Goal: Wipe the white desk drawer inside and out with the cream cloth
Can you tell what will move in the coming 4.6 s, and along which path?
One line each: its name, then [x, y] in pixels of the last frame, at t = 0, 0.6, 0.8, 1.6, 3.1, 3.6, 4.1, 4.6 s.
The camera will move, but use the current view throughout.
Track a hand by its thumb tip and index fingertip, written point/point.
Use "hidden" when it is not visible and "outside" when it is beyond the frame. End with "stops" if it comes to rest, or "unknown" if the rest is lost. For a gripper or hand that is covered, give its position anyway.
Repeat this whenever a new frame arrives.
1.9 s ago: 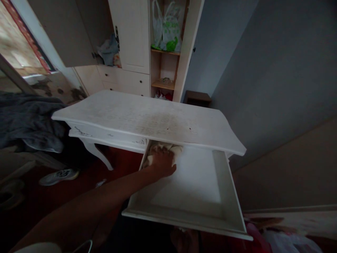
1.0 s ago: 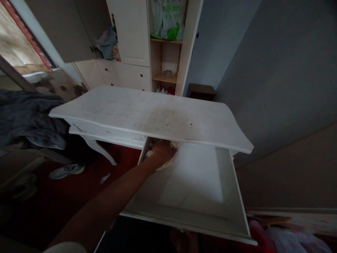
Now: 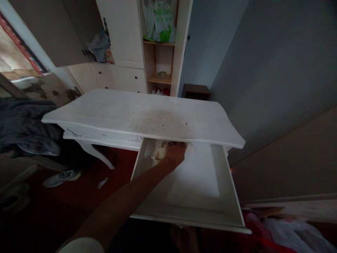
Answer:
cream cloth: [167, 151] [195, 151] [195, 151] [201, 184] [159, 186] [161, 186] [165, 151] [181, 152]
white desk drawer: [185, 183] [178, 180] [178, 180] [177, 176] [183, 178] [186, 180] stops
left hand: [182, 150]/[182, 146] [209, 154]/[210, 150] [207, 154]/[210, 151] [228, 211]/[219, 199] [154, 195]/[168, 189] [153, 194]/[165, 173] [165, 152]/[169, 144] [186, 151]/[190, 148]
right hand: [181, 219]/[178, 232] [183, 221]/[174, 223] [184, 220]/[174, 225] [184, 218]/[176, 221] [183, 218]/[178, 222] [184, 220]/[179, 222] stops

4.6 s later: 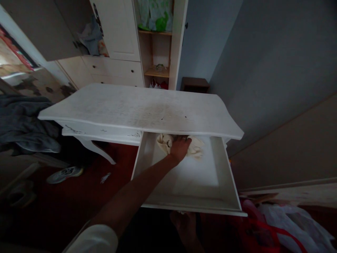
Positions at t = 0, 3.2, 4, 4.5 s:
cream cloth: [181, 145] hidden [226, 187] [199, 199]
white desk drawer: [184, 173] [180, 170] [178, 168] [181, 168]

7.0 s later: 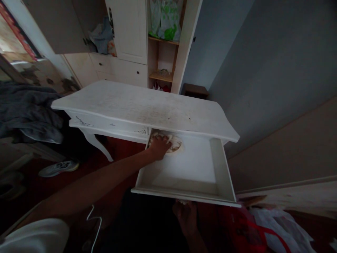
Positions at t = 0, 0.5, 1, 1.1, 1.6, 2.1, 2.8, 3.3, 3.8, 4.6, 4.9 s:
cream cloth: [166, 143] [166, 176] [198, 181] [204, 182] [206, 162] [185, 151] [161, 158] [163, 170] [162, 174] [173, 153] [187, 152]
left hand: [163, 152]/[170, 144] [163, 185]/[172, 176] unknown

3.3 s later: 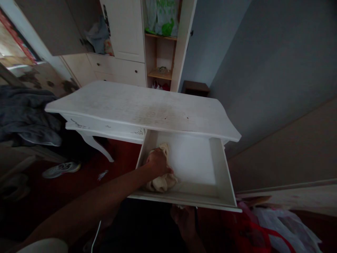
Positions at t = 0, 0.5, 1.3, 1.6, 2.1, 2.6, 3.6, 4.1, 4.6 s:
cream cloth: [161, 172] [159, 176] [171, 154] [186, 152] [201, 152] [200, 165] [201, 174] [196, 161] [170, 171]
white desk drawer: [184, 169] [184, 169] [182, 168] [183, 168] [179, 168] [179, 166] [177, 166] [179, 168] [183, 168]
left hand: [172, 171]/[161, 156] [159, 179]/[161, 171] [179, 144]/[173, 139] [195, 146]/[189, 142] [208, 152]/[207, 147] [211, 174]/[210, 168] [216, 181]/[211, 166] [202, 159]/[202, 151] [177, 174]/[181, 162]

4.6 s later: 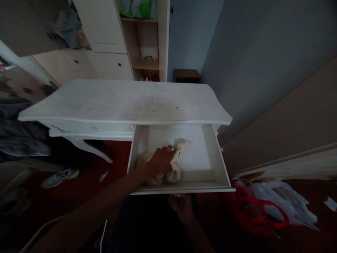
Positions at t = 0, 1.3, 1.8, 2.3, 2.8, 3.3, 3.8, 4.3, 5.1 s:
cream cloth: [166, 163] [164, 148] [157, 85] [154, 105] [148, 106] stops
white desk drawer: [177, 158] hidden [176, 159] [175, 159] [174, 159] [174, 158] [174, 148] [175, 134] [173, 129]
left hand: [172, 165]/[175, 153] [167, 141]/[170, 142] [151, 87]/[156, 74] [146, 103]/[140, 90] [125, 109]/[125, 111] [126, 110]/[125, 111] [126, 110]/[125, 112] [125, 109]/[125, 110] [124, 110]/[125, 109]

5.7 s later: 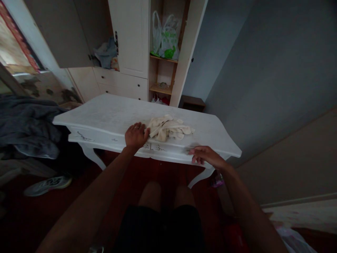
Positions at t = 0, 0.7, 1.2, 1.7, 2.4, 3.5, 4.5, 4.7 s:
left hand: [149, 129]/[147, 127] [149, 128]/[147, 127] [148, 128]/[146, 127] [146, 129]/[146, 127] [148, 129]/[146, 126] [144, 128]/[146, 126] stops
right hand: [191, 151]/[191, 154] [204, 130]/[204, 133] [206, 130]/[205, 134] [206, 130]/[206, 133] [209, 128]/[208, 132] [209, 128]/[208, 133] [207, 129]/[206, 133] [206, 129]/[205, 134]

